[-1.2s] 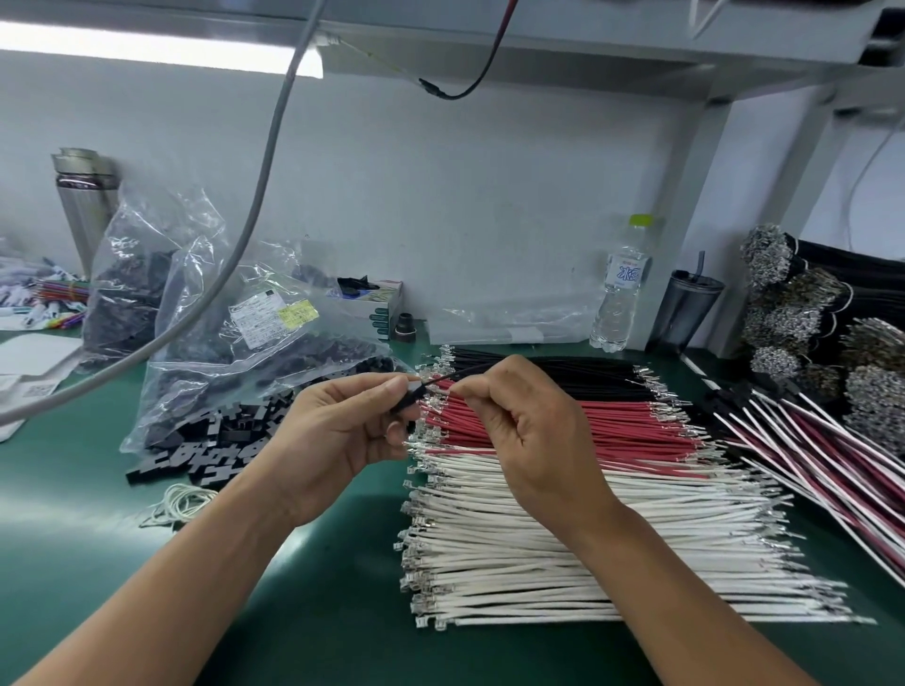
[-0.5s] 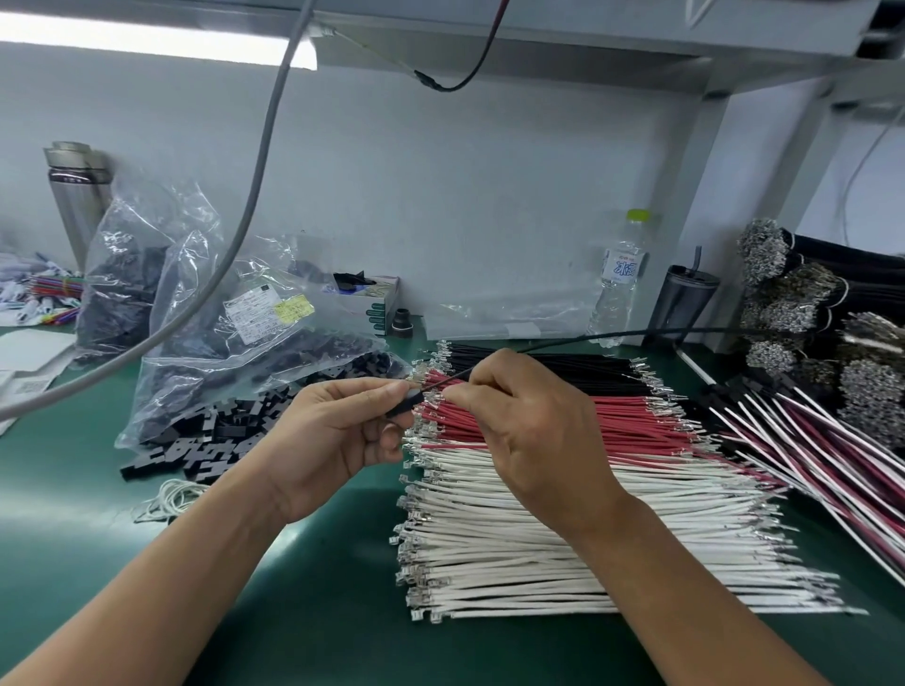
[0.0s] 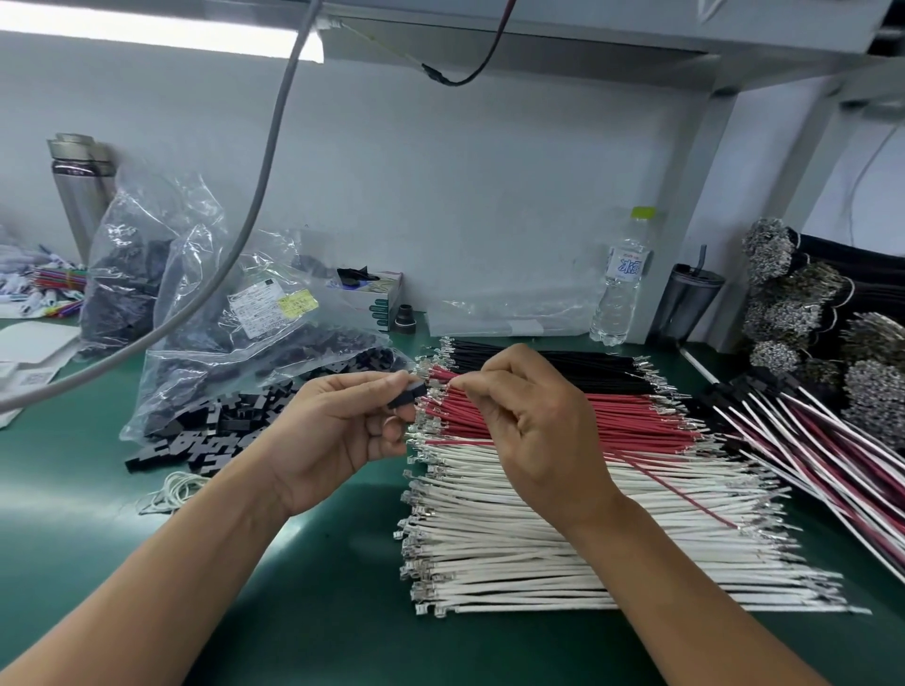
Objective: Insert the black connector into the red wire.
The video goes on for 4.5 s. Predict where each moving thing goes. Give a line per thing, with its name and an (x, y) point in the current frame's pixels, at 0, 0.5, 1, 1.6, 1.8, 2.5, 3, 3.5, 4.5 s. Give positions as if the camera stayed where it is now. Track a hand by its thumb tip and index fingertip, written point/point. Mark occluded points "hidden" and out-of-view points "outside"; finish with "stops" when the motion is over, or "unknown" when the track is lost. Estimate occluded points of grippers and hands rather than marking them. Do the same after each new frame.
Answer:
small black connector: (410, 393) (408, 397) (408, 410) (428, 414) (436, 412) (426, 409) (422, 399) (423, 401) (435, 417)
red wire: (625, 461) (634, 455) (597, 472) (606, 460) (463, 420) (473, 426) (463, 417) (464, 419) (614, 456)
white wire: hidden hidden hidden hidden hidden (492, 441) (470, 410) (636, 483) (642, 498)
black wire: (608, 393) (617, 458) (601, 453) (612, 450) (578, 444) (473, 423) hidden hidden hidden
left hand: (405, 386)/(426, 387) (405, 387)/(425, 390) (414, 400)/(429, 406) (442, 425)/(436, 436) (447, 425)/(448, 425) (439, 425)/(445, 403) (433, 418)/(440, 399) (436, 421)/(443, 400) (453, 434)/(458, 415)
right hand: (470, 387)/(460, 375) (467, 397)/(454, 383) (445, 411)/(431, 405) (456, 410)/(459, 414) (471, 408)/(481, 406) (501, 437)/(490, 444) (491, 408)/(487, 410) (486, 412)/(482, 415) (475, 422)/(470, 421)

